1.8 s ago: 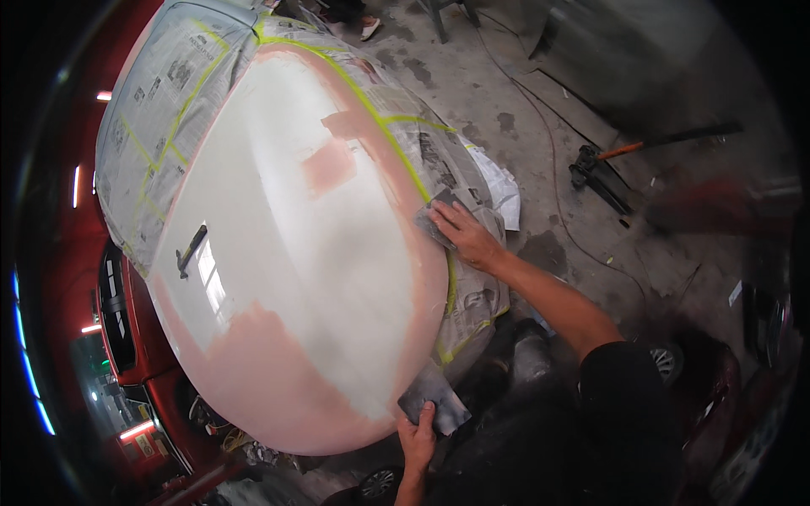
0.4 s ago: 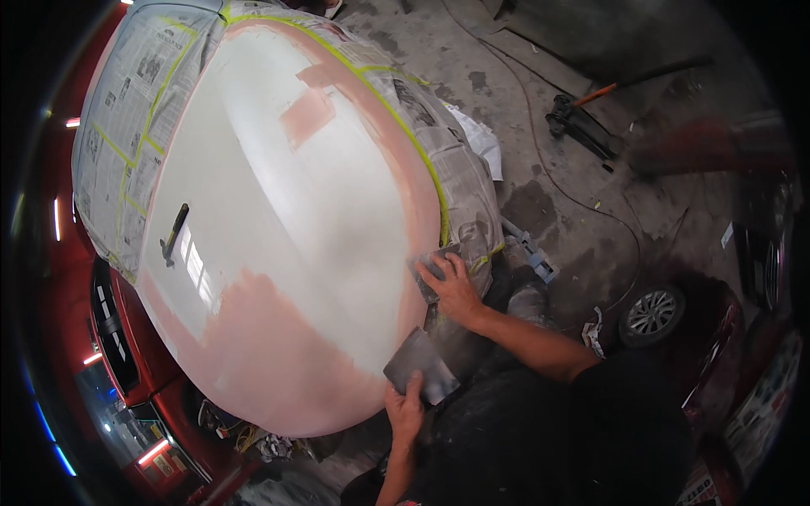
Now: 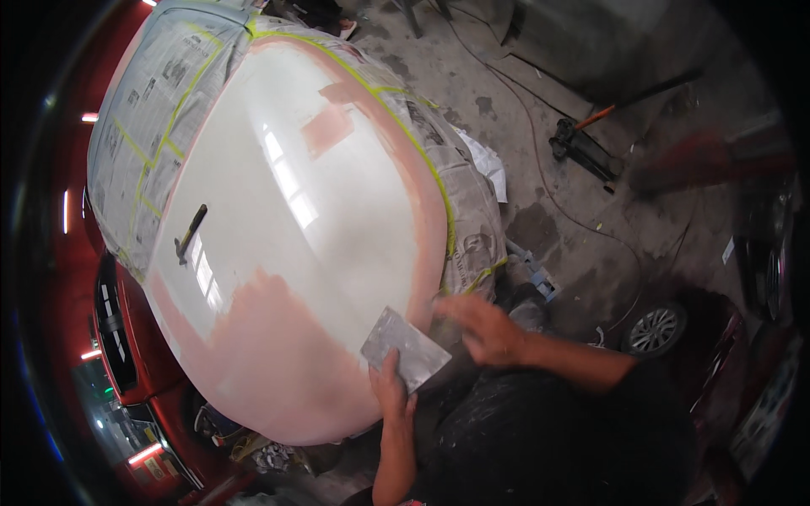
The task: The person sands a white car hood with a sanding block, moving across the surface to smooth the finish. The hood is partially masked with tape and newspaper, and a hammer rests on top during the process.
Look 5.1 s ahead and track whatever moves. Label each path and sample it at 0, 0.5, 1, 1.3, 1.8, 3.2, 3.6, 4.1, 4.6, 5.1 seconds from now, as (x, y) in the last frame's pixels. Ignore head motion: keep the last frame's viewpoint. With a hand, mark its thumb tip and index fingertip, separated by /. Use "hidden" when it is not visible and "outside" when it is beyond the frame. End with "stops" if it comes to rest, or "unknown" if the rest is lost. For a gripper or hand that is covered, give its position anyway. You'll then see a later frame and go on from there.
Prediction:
large metal putty spreader: (406, 349) (434, 342) (425, 339) (380, 331) (389, 326) (424, 322) (433, 332) (415, 350) (406, 368) (411, 331)
small metal putty spreader: (445, 323) (501, 292) (453, 327) (433, 352) (442, 326) (434, 155) (421, 170) (442, 234) (441, 294) (460, 302)
left hand: (396, 351)/(390, 336) (422, 340)/(421, 319) (385, 332)/(409, 312) (350, 347)/(366, 317) (378, 326)/(376, 309) (413, 324)/(408, 317) (422, 333)/(420, 327) (405, 349)/(404, 343) (395, 370)/(395, 363) (390, 331)/(387, 315)
right hand: (463, 349)/(433, 327) (494, 292)/(484, 259) (480, 329)/(441, 305) (463, 376)/(408, 372) (472, 362)/(435, 366) (450, 174)/(415, 155) (439, 185)/(404, 164) (450, 257)/(426, 225) (447, 315)/(425, 287) (488, 328)/(450, 325)

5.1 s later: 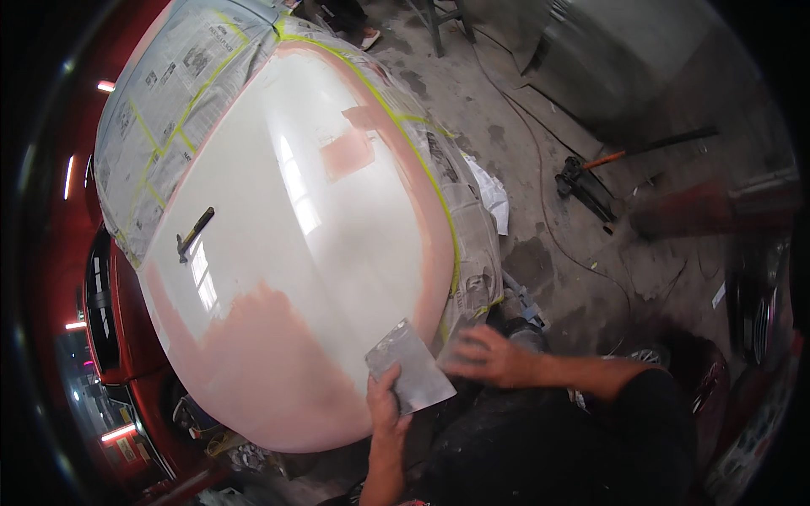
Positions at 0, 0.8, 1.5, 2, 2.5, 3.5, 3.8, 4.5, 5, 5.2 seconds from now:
large metal putty spreader: (410, 367) (418, 378) (403, 398) (396, 371) (400, 346) (380, 404) (374, 419) (384, 409) (390, 420) (388, 419)
small metal putty spreader: (458, 344) (439, 233) (440, 324) (444, 359) (471, 274) (451, 277) (462, 333) (445, 279) (429, 347) (441, 339)
left hand: (390, 365)/(388, 349) (406, 375)/(401, 362) (392, 395)/(385, 380) (382, 369)/(379, 354) (380, 346)/(379, 330) (369, 406)/(359, 397) (363, 422)/(356, 411) (376, 413)/(374, 403) (382, 421)/(383, 413) (379, 420)/(379, 411)
right hand: (481, 369)/(447, 365) (453, 252)/(422, 226) (442, 343)/(424, 315) (454, 378)/(430, 360) (486, 302)/(455, 267) (453, 304)/(439, 275) (464, 346)/(449, 325) (449, 297)/(430, 270) (428, 360)/(415, 336) (447, 349)/(429, 322)

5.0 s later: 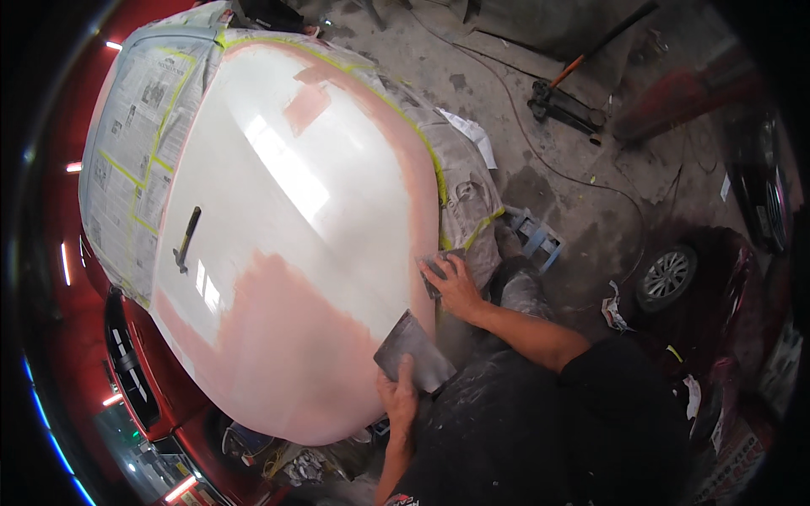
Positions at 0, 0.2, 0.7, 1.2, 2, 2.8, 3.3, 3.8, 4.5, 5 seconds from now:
large metal putty spreader: (414, 354) (410, 351) (411, 354) (412, 343) (413, 344) (378, 330) (405, 348) (401, 351) (424, 359) (381, 371)
small metal putty spreader: (440, 273) (449, 259) (422, 197) (437, 282) (433, 233) (480, 297) (447, 183) (488, 247) (497, 290) (501, 273)
left hand: (405, 357)/(404, 348) (400, 354)/(399, 346) (403, 358)/(401, 349) (402, 347)/(401, 338) (404, 347)/(403, 338) (365, 330)/(367, 310) (388, 345)/(380, 333) (387, 351)/(379, 335) (411, 361)/(411, 336) (362, 378)/(359, 354)
right hand: (445, 290)/(421, 265) (459, 269)/(431, 244) (429, 212)/(402, 191) (445, 294)/(419, 271) (440, 252)/(415, 227) (498, 303)/(459, 299) (450, 193)/(442, 170) (494, 264)/(480, 241) (494, 296)/(474, 257) (485, 282)/(485, 241)

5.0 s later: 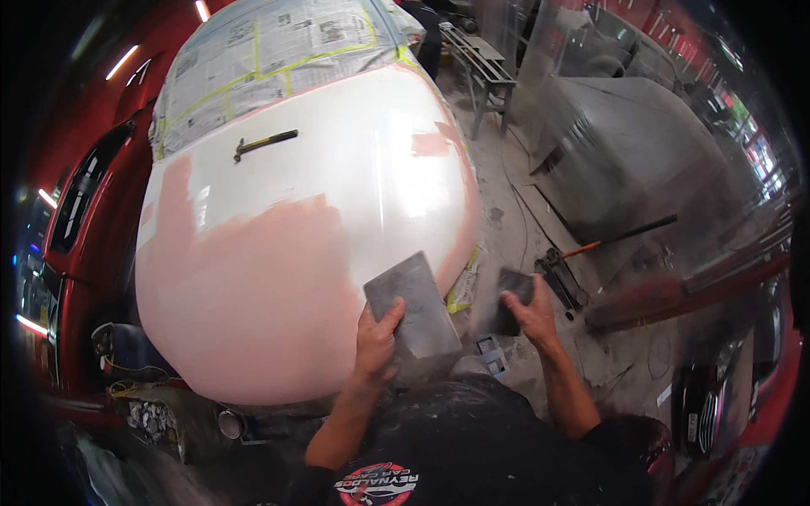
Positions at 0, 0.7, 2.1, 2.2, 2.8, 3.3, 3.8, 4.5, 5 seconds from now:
large metal putty spreader: (413, 306) (409, 303) (376, 261) (385, 270) (419, 340) (415, 320) (434, 290) (480, 301) (524, 295)
small metal putty spreader: (511, 301) (470, 305) (431, 303) (433, 295) (532, 246) (436, 317) (486, 322) (562, 251) (539, 286)
left hand: (399, 300)/(401, 287) (406, 300)/(399, 290) (346, 287)/(355, 256) (363, 297)/(379, 269) (395, 324)/(404, 310) (412, 316)/(432, 317) (426, 286)/(449, 280) (473, 284)/(477, 280) (518, 281)/(524, 281)
right hand: (501, 299)/(511, 279) (465, 316)/(459, 311) (434, 349)/(415, 322) (436, 335)/(418, 310) (510, 257)/(512, 219) (459, 331)/(437, 314) (497, 349)/(477, 352) (573, 229)/(564, 225) (538, 255)/(523, 269)

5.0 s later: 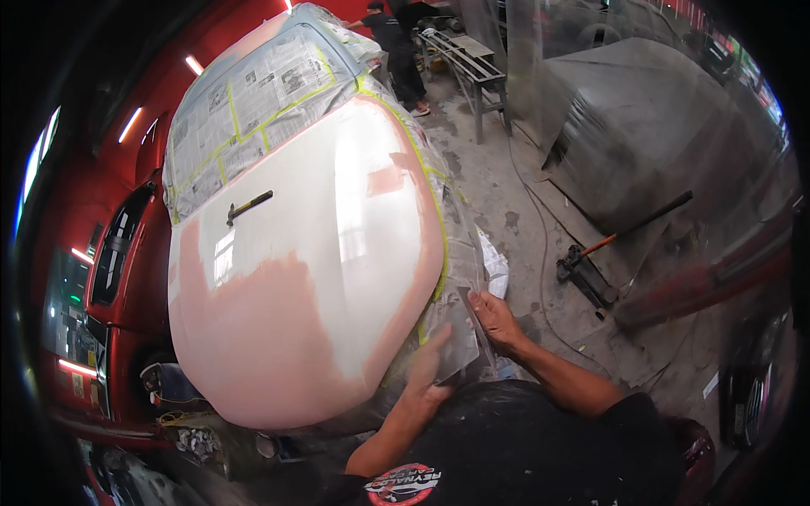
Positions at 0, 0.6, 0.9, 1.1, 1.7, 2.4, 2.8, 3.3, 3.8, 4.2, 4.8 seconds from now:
large metal putty spreader: (456, 339) (416, 320) (438, 326) (433, 314) (387, 277) (458, 337) (451, 310) (491, 294) (501, 295) (506, 297) (513, 298)
small metal putty spreader: (478, 326) (508, 282) (496, 298) (488, 319) (495, 304) (506, 273) (471, 324) (517, 306) (551, 282) (535, 326) (602, 313)
left hand: (445, 326)/(457, 323) (401, 307)/(407, 298) (427, 310)/(418, 300) (438, 309)/(414, 286) (366, 273)/(367, 260) (443, 334)/(445, 327) (446, 316)/(436, 281) (497, 296)/(492, 265) (532, 291)/(521, 269) (541, 340)/(550, 308) (502, 279)/(504, 283)
right hand: (468, 295)/(465, 307) (508, 290)/(502, 288) (488, 312)/(487, 305) (476, 334)/(468, 320) (494, 320)/(489, 284) (503, 289)/(490, 259) (469, 349)/(456, 311) (518, 313)/(507, 291) (544, 299)/(546, 280) (556, 299)/(542, 308) (601, 319)/(605, 320)

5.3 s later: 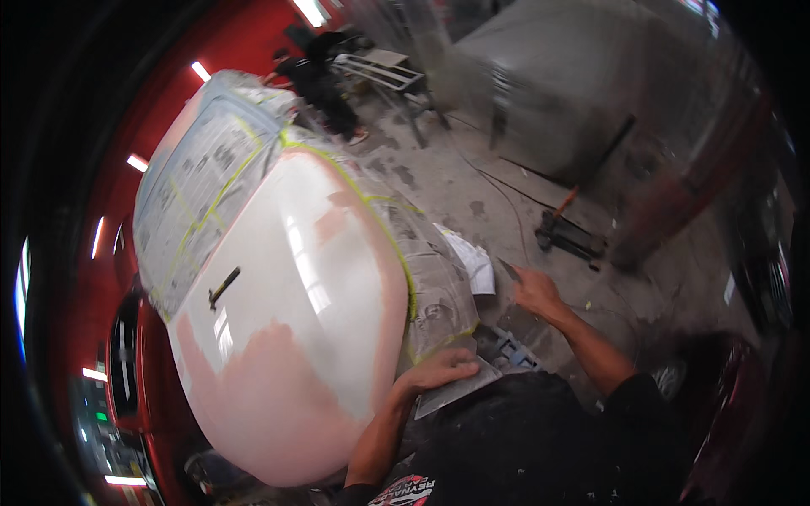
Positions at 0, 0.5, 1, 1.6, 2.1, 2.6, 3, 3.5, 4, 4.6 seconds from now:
large metal putty spreader: (456, 387) hidden hidden hidden (395, 327) (390, 343) (418, 355) hidden hidden hidden
small metal putty spreader: (509, 275) (454, 282) (427, 281) (428, 323) (404, 376) (408, 398) (421, 319) (416, 346) (419, 349) (439, 323)
left hand: (469, 357)/(465, 351) (442, 306)/(439, 292) (410, 288)/(415, 281) (407, 318)/(404, 298) (383, 347)/(399, 329) (358, 346)/(395, 321) (404, 352)/(409, 322) (402, 333)/(411, 316) (375, 327)/(400, 309) (409, 314)/(420, 313)
right hand: (510, 290)/(505, 270) (458, 287)/(450, 276) (429, 283)/(416, 282) (439, 347)/(412, 311) (420, 394)/(386, 360) (426, 397)/(393, 377) (413, 312)/(410, 293) (420, 356)/(404, 330) (424, 355)/(407, 332) (441, 313)/(435, 312)

